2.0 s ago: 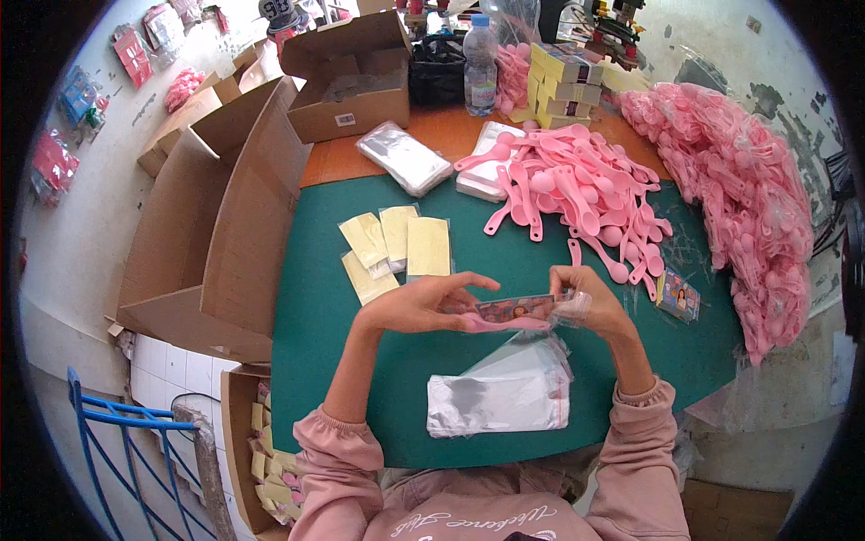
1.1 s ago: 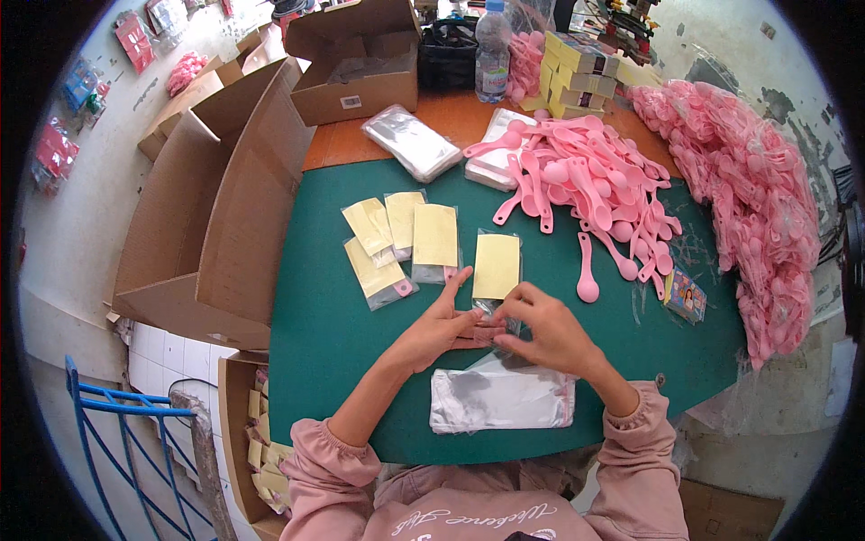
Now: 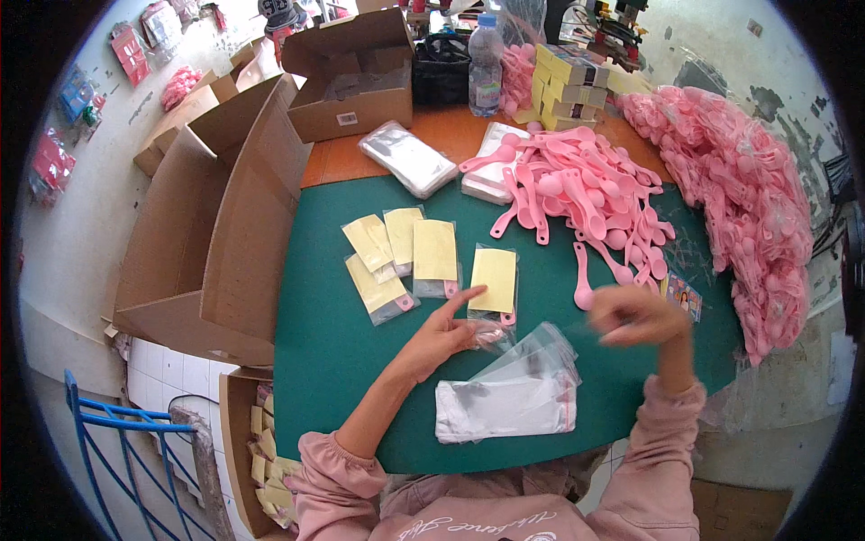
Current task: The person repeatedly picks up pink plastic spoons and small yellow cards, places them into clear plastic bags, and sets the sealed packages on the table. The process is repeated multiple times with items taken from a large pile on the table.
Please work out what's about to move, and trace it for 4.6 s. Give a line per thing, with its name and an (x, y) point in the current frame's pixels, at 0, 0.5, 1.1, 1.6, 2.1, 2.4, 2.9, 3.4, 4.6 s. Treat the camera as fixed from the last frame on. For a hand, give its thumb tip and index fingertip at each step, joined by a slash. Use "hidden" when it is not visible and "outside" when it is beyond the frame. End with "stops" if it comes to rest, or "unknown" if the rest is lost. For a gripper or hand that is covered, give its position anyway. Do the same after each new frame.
clear packet with yellow card and pink spoon: (493, 288) (499, 287) (509, 295) (501, 290) (502, 289) (516, 285) (439, 251) (350, 257) (341, 278)
bunch of yellow card and spoon packets: (399, 258) (399, 258) (399, 258) (399, 258) (399, 258) (399, 258) (379, 248) (351, 287) (346, 297)
left hand: (479, 324)/(480, 285) (489, 330)/(506, 319) (499, 335)/(501, 326) (494, 327)/(482, 317) (494, 330)/(492, 303) (511, 314)/(519, 272) (439, 266)/(425, 240) (381, 311)/(371, 282) (519, 333)/(522, 323)
right hand: (611, 342)/(617, 326) (655, 243)/(649, 219) (531, 329)/(535, 321) (528, 315)/(541, 298) (532, 317)/(534, 286) (545, 319)/(542, 281) (560, 302)/(556, 280) (576, 290)/(573, 279) (727, 223)/(728, 218)

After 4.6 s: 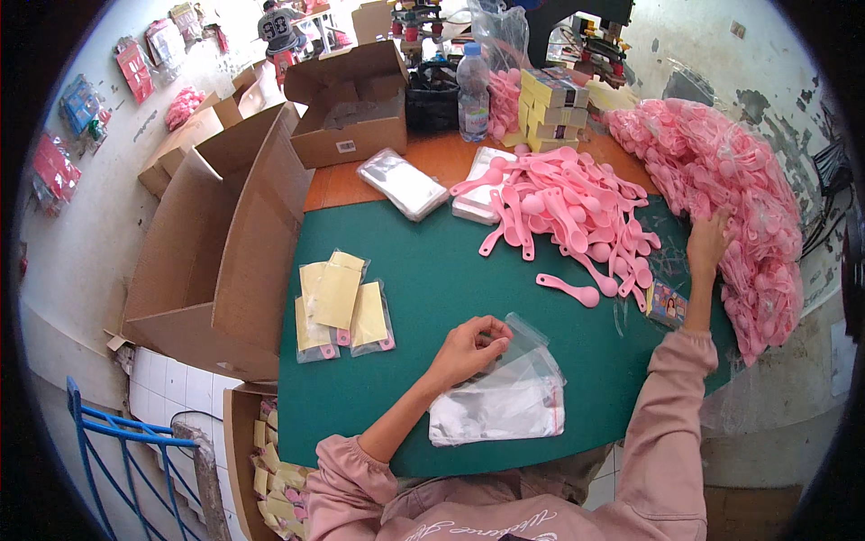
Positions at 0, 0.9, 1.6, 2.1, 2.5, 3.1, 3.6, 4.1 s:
pink plastic spoon: (569, 288) (534, 298) (508, 323) (482, 350) (462, 347) (470, 344) stops
clear plastic bag: (511, 345) (488, 350) (493, 345) (499, 329) (487, 324) (483, 337) (484, 330) (485, 329)
picture card with yellow back: hidden hidden hidden hidden (664, 303) (547, 274) (552, 273) (543, 287)
left hand: (501, 345)/(505, 336) (500, 329)/(501, 317) (497, 317)/(507, 319) (504, 297)/(518, 311) (488, 294)/(503, 303) (499, 295)/(515, 306) (497, 288)/(511, 301) (495, 289)/(506, 302)
right hand: (703, 227)/(704, 222) (559, 277)/(554, 260) (529, 301)/(521, 281) (553, 312)/(516, 326) (677, 298)/(689, 299) (573, 258)/(578, 257) (577, 257)/(581, 257) (571, 267)/(574, 265)

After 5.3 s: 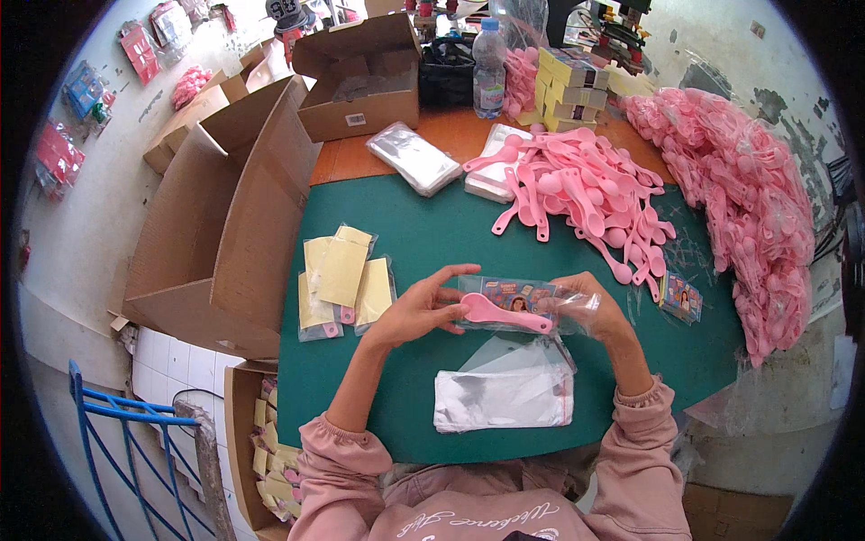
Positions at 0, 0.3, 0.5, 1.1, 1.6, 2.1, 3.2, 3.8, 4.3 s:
pink plastic spoon: (506, 315) (530, 290) (524, 293) (506, 304) (492, 312) (494, 308) (506, 303) (500, 302) (512, 309)
clear plastic bag: (520, 306) (519, 277) (498, 302) (494, 295) (480, 291) (478, 289) (491, 285) (487, 281) (495, 284)
picture card with yellow back: (514, 296) (507, 260) (497, 285) (495, 280) (480, 276) (476, 273) (491, 268) (485, 265) (495, 271)
left hand: (472, 310)/(476, 268) (483, 301)/(468, 266) (475, 320)/(455, 294) (468, 327)/(453, 296) (468, 327)/(447, 287) (472, 330)/(442, 275) (473, 314)/(436, 264) (475, 317)/(453, 268) (472, 324)/(473, 315)
right hand: (538, 306)/(549, 309) (528, 292)/(535, 259) (507, 366)/(494, 337) (484, 359)/(486, 346) (483, 355)/(484, 342) (482, 360)/(485, 345) (522, 368)/(530, 355) (533, 338)/(532, 297) (524, 326)/(523, 312)

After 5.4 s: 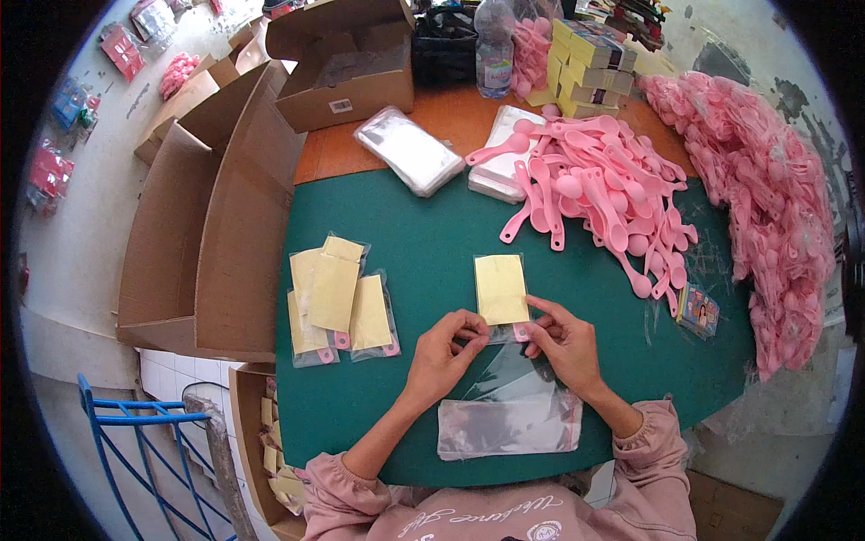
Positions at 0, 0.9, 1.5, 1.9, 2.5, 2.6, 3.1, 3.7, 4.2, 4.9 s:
pink plastic spoon: (520, 330) (437, 247) hidden hidden hidden hidden hidden hidden hidden hidden
clear plastic bag: (501, 298) (465, 271) stops
picture card with yellow back: (501, 288) (468, 274) stops
pink plastic spoon: (629, 270) (593, 299) (566, 318) (556, 333) (542, 338) (533, 342) (495, 382) (486, 375) stops
clear plastic bag: hidden (512, 361) (499, 363) (488, 376) (506, 359) (504, 358) (507, 359) (511, 342) (511, 349) (514, 351)
picture card with yellow back: hidden hidden hidden hidden hidden hidden hidden (674, 280) (600, 285) (536, 335)
left hand: (485, 341)/(478, 333) (514, 345)/(519, 327) (519, 339)/(520, 314) (519, 355)/(530, 325) (520, 339)/(533, 338) (521, 334)/(534, 337) (516, 324)/(536, 325) (516, 314)/(532, 319) (520, 316)/(535, 320) (521, 321)/(528, 324)
right hand: (529, 327)/(527, 306) (599, 294)/(593, 285) (594, 301)/(584, 292) (578, 316)/(563, 309) (564, 314)/(565, 301) (566, 319)/(559, 308) (642, 316)/(609, 301) (701, 277)/(699, 277) (634, 275)/(632, 273) (693, 231)/(694, 222)

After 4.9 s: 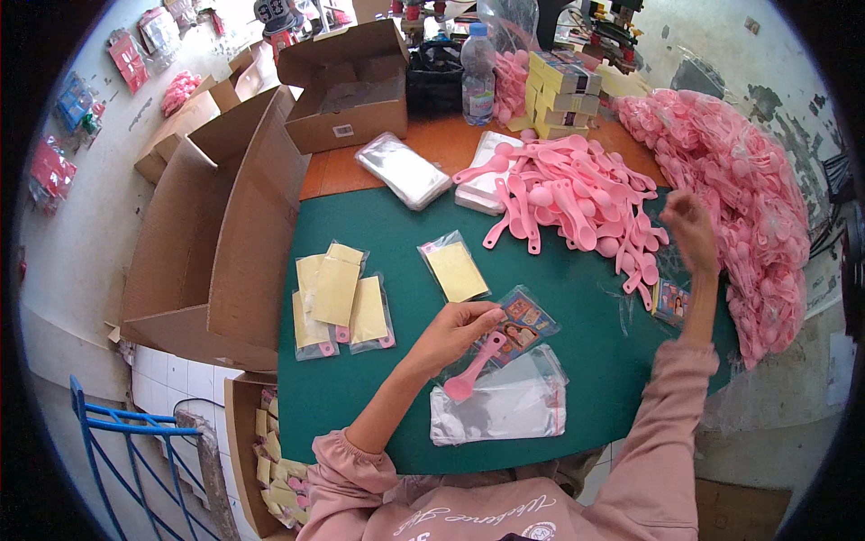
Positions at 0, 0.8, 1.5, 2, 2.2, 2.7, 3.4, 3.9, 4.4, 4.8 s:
pink plastic spoon: (474, 368) (475, 365) (474, 372) (506, 356) (517, 336) (509, 326) stops
clear plastic bag: (499, 341) (498, 337) (489, 359) (506, 339) (520, 327) (495, 306) stops
picture card with yellow back: (518, 326) (516, 322) (511, 342) (501, 335) (506, 324) (491, 291) stops
left hand: (503, 312)/(510, 318) (501, 310)/(511, 315) (513, 325)/(502, 287) (478, 363)/(491, 313) (481, 349)/(484, 300) (481, 343)/(465, 313) (482, 346)/(478, 319) (481, 345)/(482, 318) (477, 339)/(491, 332) (477, 348)/(487, 334)
right hand: (659, 230)/(660, 222) (689, 227)/(695, 210) (517, 333)/(512, 321) (538, 329)/(545, 325) (543, 320)/(544, 316) (508, 372)/(502, 353) (499, 372)/(501, 357) (489, 372)/(494, 365) (673, 229)/(678, 209) (516, 344)/(518, 330)

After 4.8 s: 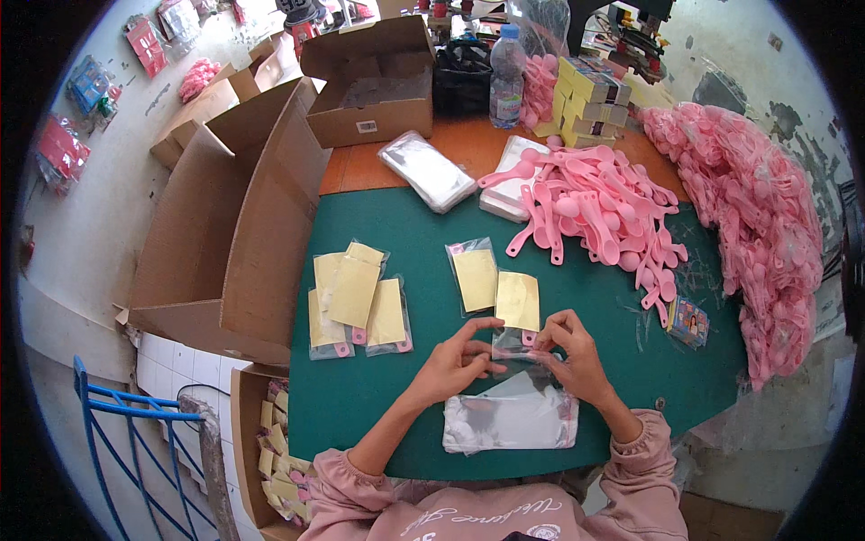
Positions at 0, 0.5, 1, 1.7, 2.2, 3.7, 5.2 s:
clear plastic bag: (474, 275) (474, 275) (474, 275) (415, 256) stops
picture card with yellow back: (477, 279) (477, 279) (477, 279) (413, 251) (410, 257) stops
clear plastic bag: (516, 314) (517, 311) (514, 312) (385, 272) (391, 282) stops
picture card with yellow back: (518, 300) (517, 305) (514, 306) (443, 294) (392, 285) stops
pink plastic spoon: hidden hidden hidden (564, 270) (590, 278) (542, 360) (500, 398)
clear plastic bag: hidden hidden hidden (523, 383) (538, 375) (530, 361) (525, 388)
left hand: (495, 356)/(505, 342) (502, 350)/(493, 347) (499, 345)/(501, 324) (421, 297)/(407, 265) (536, 379)/(534, 351) (530, 361)/(541, 370) (548, 364)/(554, 322)
right hand: (534, 354)/(537, 340) (537, 343)/(543, 340) (535, 345)/(535, 324) (566, 284)/(559, 260) (619, 292)/(617, 281) (570, 339)/(577, 325) (556, 372)/(558, 351)

